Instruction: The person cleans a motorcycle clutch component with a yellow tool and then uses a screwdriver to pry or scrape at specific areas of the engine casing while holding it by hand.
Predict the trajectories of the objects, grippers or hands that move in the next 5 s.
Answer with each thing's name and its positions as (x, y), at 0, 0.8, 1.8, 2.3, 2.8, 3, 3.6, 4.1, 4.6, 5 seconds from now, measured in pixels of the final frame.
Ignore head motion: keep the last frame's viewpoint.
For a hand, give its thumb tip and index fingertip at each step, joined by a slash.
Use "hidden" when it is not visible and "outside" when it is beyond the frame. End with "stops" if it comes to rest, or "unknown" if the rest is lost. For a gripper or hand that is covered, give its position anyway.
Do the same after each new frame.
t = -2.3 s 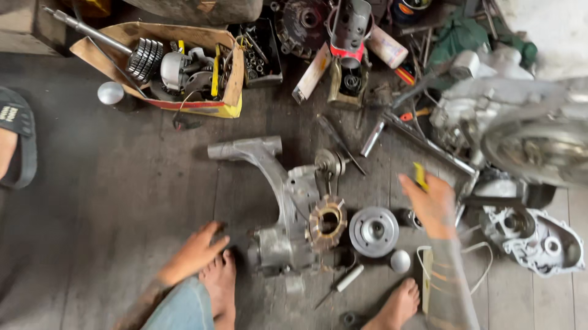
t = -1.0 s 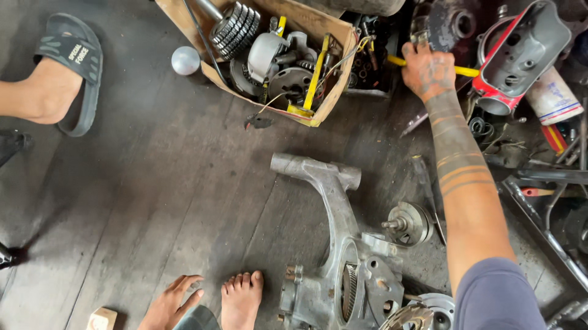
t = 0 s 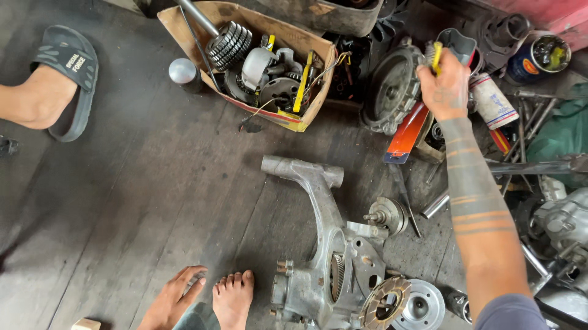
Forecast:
round ribbed metal drum housing: (395, 90) outside outside outside outside outside outside outside stops
yellow wire brush: (437, 59) outside hidden outside outside outside outside outside hidden outside
left hand: (202, 280)/(207, 271) outside outside outside outside outside outside outside outside outside
right hand: (425, 65)/(433, 75) outside unknown

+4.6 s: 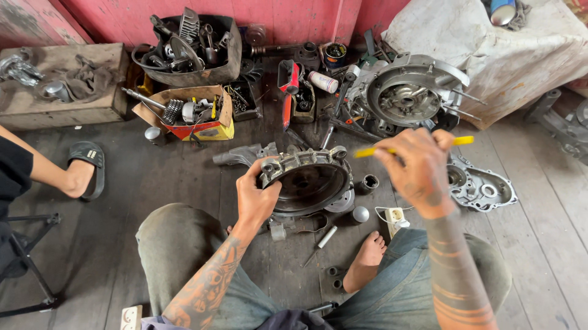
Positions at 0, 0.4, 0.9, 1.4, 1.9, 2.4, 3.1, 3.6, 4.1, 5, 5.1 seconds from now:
round ribbed metal drum housing: (306, 181) (305, 180) (303, 181) (301, 183) (300, 183) (299, 183) (294, 178) (294, 174) (293, 172) (300, 181) (301, 183)
yellow wire brush: (413, 147) (396, 157) (398, 162) (402, 152) (401, 160) (401, 163) (411, 149) (397, 156) (406, 151) (374, 170) (375, 167)
left hand: (274, 185)/(278, 161) (275, 184)/(280, 159) (270, 185)/(276, 160) (264, 190)/(268, 161) (264, 188)/(267, 159) (264, 189)/(269, 161) (258, 193)/(253, 178) (263, 189)/(249, 177) (258, 193)/(240, 191) (269, 205)/(268, 189) (272, 207)/(272, 189)
right hand: (373, 148)/(377, 149) (360, 162)/(361, 164) (367, 171)/(367, 171) (373, 155)/(371, 159) (368, 168)/(368, 171) (371, 171)/(369, 174) (377, 153)/(377, 152) (366, 163)/(369, 163) (381, 150)/(384, 148) (341, 170)/(343, 172) (341, 164)/(346, 168)

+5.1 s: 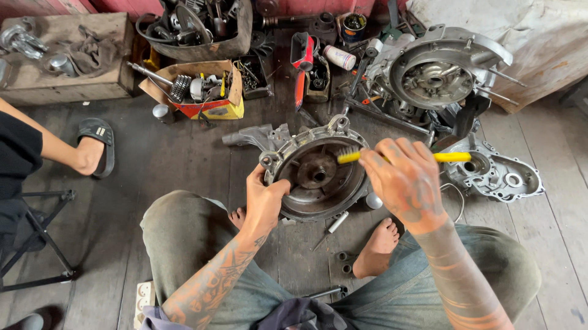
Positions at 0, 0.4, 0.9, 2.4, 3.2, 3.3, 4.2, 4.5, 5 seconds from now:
round ribbed metal drum housing: (317, 171) (312, 166) (326, 185) (327, 199) stops
yellow wire brush: (402, 158) (458, 143) (410, 146) (401, 163) (382, 170) (407, 158) (376, 172) stops
left hand: (285, 196)/(285, 177) (281, 186)/(275, 176) (289, 191)/(304, 160) (295, 199)/(314, 172) (301, 199)/(321, 172) stops
right hand: (363, 154)/(368, 158) (405, 146)/(411, 145) (378, 161)/(378, 158) (366, 181)/(364, 177) (350, 179)/(352, 181) (372, 164)/(373, 166) (341, 189)/(344, 186) (345, 186)/(349, 184) (340, 187)/(349, 186)

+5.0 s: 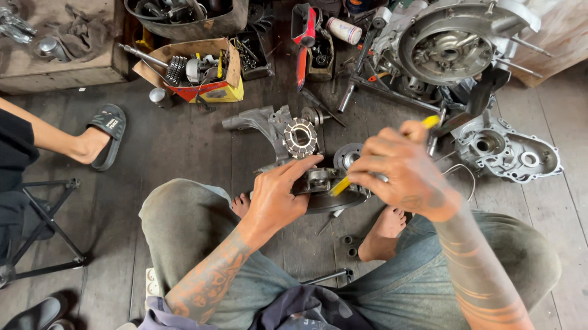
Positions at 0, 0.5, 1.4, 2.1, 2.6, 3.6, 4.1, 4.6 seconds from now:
round ribbed metal drum housing: (327, 190) (331, 192) (330, 181) (338, 173) (384, 197) (353, 214) (301, 137) (257, 121)
yellow wire brush: (384, 157) (390, 157) (436, 130) (423, 138) (487, 155) (393, 211) (387, 192) (355, 196)
left hand: (302, 187)/(320, 159) (303, 192)/(322, 154) (297, 181)/(292, 143) (297, 182)/(294, 135) (295, 190)/(342, 180) (342, 158)/(364, 180) (264, 113)/(311, 115) (235, 117)/(276, 106)
right hand: (343, 177)/(352, 175) (348, 180)/(365, 179) (427, 156)/(424, 133) (372, 160)/(388, 143) (409, 185)/(440, 162) (373, 188)/(399, 192) (408, 191)/(388, 193) (341, 198)/(347, 187)

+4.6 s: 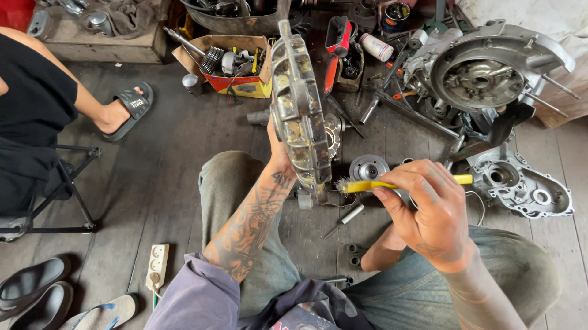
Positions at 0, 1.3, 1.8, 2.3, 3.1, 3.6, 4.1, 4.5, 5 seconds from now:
round ribbed metal drum housing: (300, 112) (325, 118) (328, 120) (325, 122) (220, 134) (206, 141) (218, 133) (225, 136) (269, 127)
yellow wire brush: (402, 183) (457, 155) (456, 159) (428, 169) (307, 249) stops
white-handled screwdriver: (345, 220) (345, 220) (345, 220) (345, 220) (345, 220) (351, 219) (383, 209) (413, 155) (395, 191)
left hand: (280, 104)/(319, 100) (292, 102)/(323, 94) (297, 106)/(334, 103) (296, 105)/(336, 108) (248, 128)/(260, 117) (241, 131)/(255, 122) (242, 129)/(261, 122) (238, 140)/(263, 125) (262, 121)/(291, 130)
right hand: (379, 189)/(386, 180) (398, 162)/(403, 161) (401, 162)/(402, 163) (399, 179)/(399, 179) (322, 235)/(320, 243) (349, 211)/(355, 229) (376, 218)/(372, 207) (422, 146)/(401, 156) (398, 194)/(383, 171)

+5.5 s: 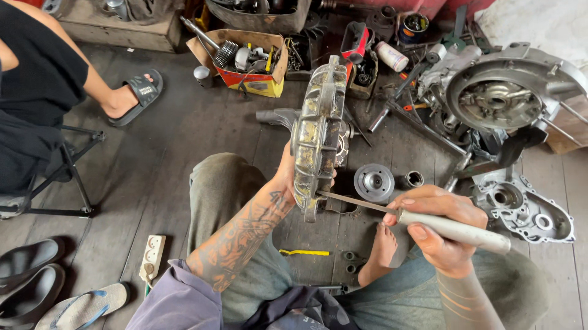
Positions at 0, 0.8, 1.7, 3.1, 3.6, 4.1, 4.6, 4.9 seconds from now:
round ribbed metal drum housing: (319, 136) (350, 156) (342, 149) (333, 140) (335, 145) (330, 141) stops
white-handled screwdriver: (418, 220) (502, 232) (465, 226) (452, 223) (449, 227) (440, 227) (462, 228) (461, 226)
left hand: (311, 125)/(341, 141) (330, 136)/(362, 158) (327, 140)/(350, 158) (316, 132)/(342, 147) (312, 134)/(342, 154) (317, 135)/(346, 152) (322, 140)/(349, 155) (324, 145)/(348, 158)
right hand: (414, 227)/(405, 206) (503, 237)/(489, 220) (452, 234)/(444, 216) (440, 227)/(429, 210) (430, 235)/(424, 221) (417, 232)/(416, 221) (440, 230)/(435, 222) (434, 231)/(429, 220)

